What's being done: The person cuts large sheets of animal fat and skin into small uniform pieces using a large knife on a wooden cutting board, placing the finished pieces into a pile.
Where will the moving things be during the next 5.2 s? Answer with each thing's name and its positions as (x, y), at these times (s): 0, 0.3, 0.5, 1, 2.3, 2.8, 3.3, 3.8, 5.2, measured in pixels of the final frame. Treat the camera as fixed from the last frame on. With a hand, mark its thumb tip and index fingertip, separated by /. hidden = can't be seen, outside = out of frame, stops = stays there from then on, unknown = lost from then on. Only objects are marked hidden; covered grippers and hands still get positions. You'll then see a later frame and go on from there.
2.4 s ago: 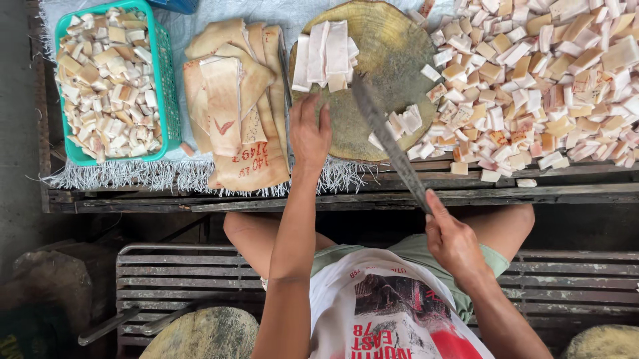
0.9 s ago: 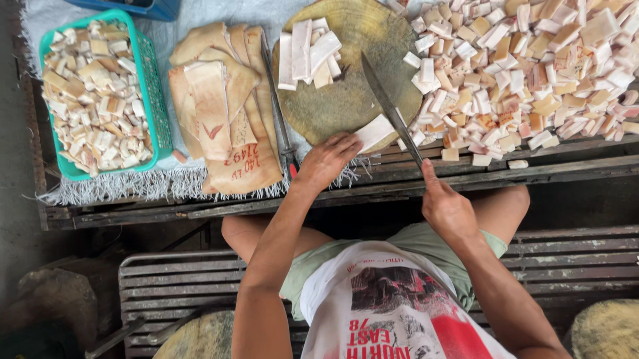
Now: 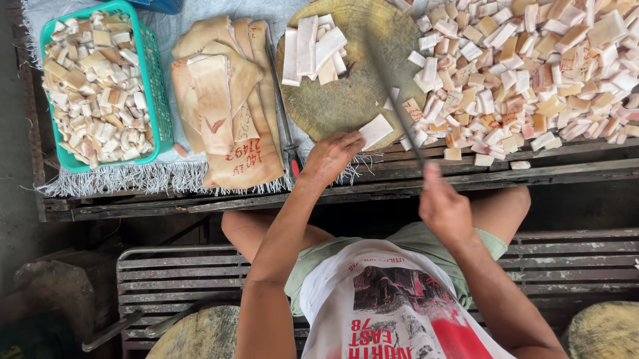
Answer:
large machete-like knife: (399, 112) (424, 105) (389, 130) (379, 130) (445, 113) (425, 116) (419, 117) (414, 123) (382, 133)
white strip of fat: (307, 46) (307, 46) (307, 46) (307, 46) (307, 40) (378, 125) (369, 130) (365, 136) hidden
left hand: (346, 151)/(360, 139) (349, 150)/(359, 139) (347, 148)/(359, 137) (349, 146)/(359, 136) (310, 61)/(304, 52) (358, 151)/(363, 129) (341, 154)/(351, 139) (346, 151)/(353, 138) (344, 148)/(350, 142)
right hand: (426, 185)/(432, 158) (442, 188)/(451, 158) (422, 188)/(423, 160) (425, 194)/(420, 162) (451, 168)/(462, 138) (445, 186)/(453, 155) (445, 190)/(450, 160) (440, 188)/(444, 156) (421, 199)/(416, 168)

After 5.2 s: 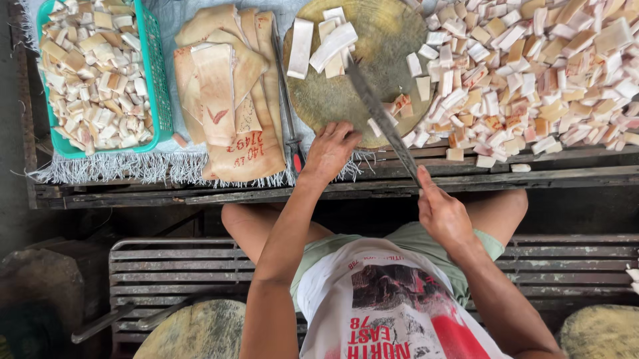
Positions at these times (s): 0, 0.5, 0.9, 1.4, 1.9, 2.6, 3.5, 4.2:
large machete-like knife: (389, 132) (425, 109) (412, 104) (429, 118) (402, 119) (443, 98) (410, 112) (391, 145)
white strip of fat: (301, 49) (301, 49) (318, 52) (363, 127) (376, 123) (374, 124) (370, 128) hidden
left hand: (350, 146)/(356, 139) (315, 76)/(303, 67) (320, 76)/(308, 64) (355, 147)/(348, 129) (361, 143)/(359, 122) (368, 141)/(364, 121) (370, 144)/(362, 126) (329, 110)/(324, 106)
right hand: (424, 199)/(422, 168) (442, 171)/(445, 141) (424, 158)/(431, 130) (439, 176)/(450, 146) (430, 189)/(431, 155) (453, 186)/(465, 160) (436, 188)/(443, 156) (427, 203)/(427, 170)

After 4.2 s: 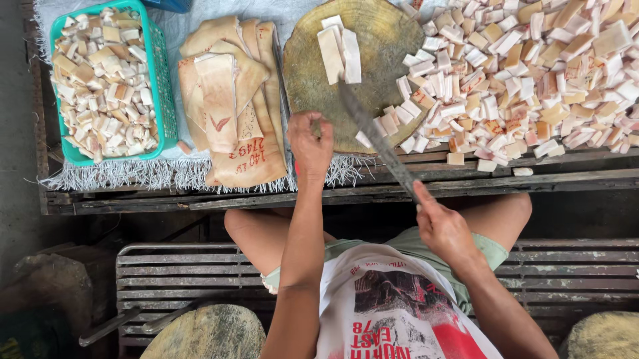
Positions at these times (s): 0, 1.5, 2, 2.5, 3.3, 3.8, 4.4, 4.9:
large machete-like knife: (385, 154) (451, 130) (476, 110) (453, 107) (397, 120) (397, 128) (450, 114) (451, 125)
white strip of fat: (351, 56) (404, 62) (397, 129) (386, 131) (378, 132) (376, 135) hidden hidden
left hand: (323, 121)/(317, 117) (374, 96)/(371, 69) (366, 151)/(372, 138) (367, 152)/(364, 138) (369, 148)/(365, 139) (370, 150)/(363, 140) (361, 90)/(339, 65) (332, 78)/(331, 63)
right hand: (423, 211)/(421, 179) (452, 179)/(464, 149) (468, 191)/(491, 166) (458, 194)/(474, 165) (434, 196)/(433, 161) (429, 200)/(430, 165) (457, 174)/(465, 146) (456, 176)/(468, 148)

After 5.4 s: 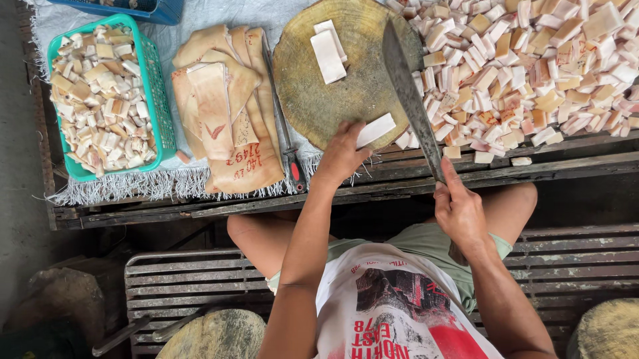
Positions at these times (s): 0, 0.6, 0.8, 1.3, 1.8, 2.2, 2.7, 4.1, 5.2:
large machete-like knife: (419, 124) (420, 116) (412, 111) (403, 119) (388, 146) (442, 105) (437, 108) (448, 111) (416, 111)
white strip of fat: (329, 57) (329, 57) (329, 57) (329, 57) (329, 57) (326, 52) (334, 49) (364, 143) (364, 142)
left hand: (370, 149)/(363, 123) (363, 151)/(355, 126) (365, 148)/(356, 127) (369, 151)/(356, 131) (328, 109)/(318, 101) (348, 78)/(330, 70) (340, 67)/(317, 57) (340, 156)/(349, 143) (347, 146)/(354, 140)
right hand: (441, 188)/(448, 158) (445, 196)/(452, 162) (432, 195)/(439, 163) (426, 201)/(434, 172) (427, 212)/(427, 179) (451, 161)/(458, 130) (447, 165)/(456, 132) (452, 190)/(467, 163) (434, 196)/(441, 168)

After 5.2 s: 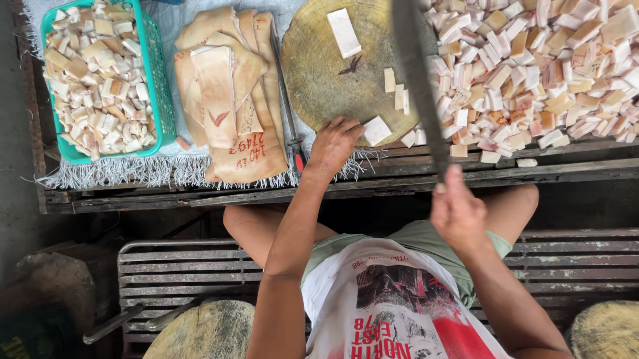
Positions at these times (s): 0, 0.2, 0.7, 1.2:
large machete-like knife: (425, 102) (383, 125) (401, 115) (476, 96)
left hand: (353, 136)/(360, 130) (351, 134)/(359, 128) (327, 88)/(323, 83) (352, 46)/(326, 25)
right hand: (439, 189)/(448, 161) (421, 191)/(419, 159) (434, 178)/(433, 147) (476, 154)/(488, 123)

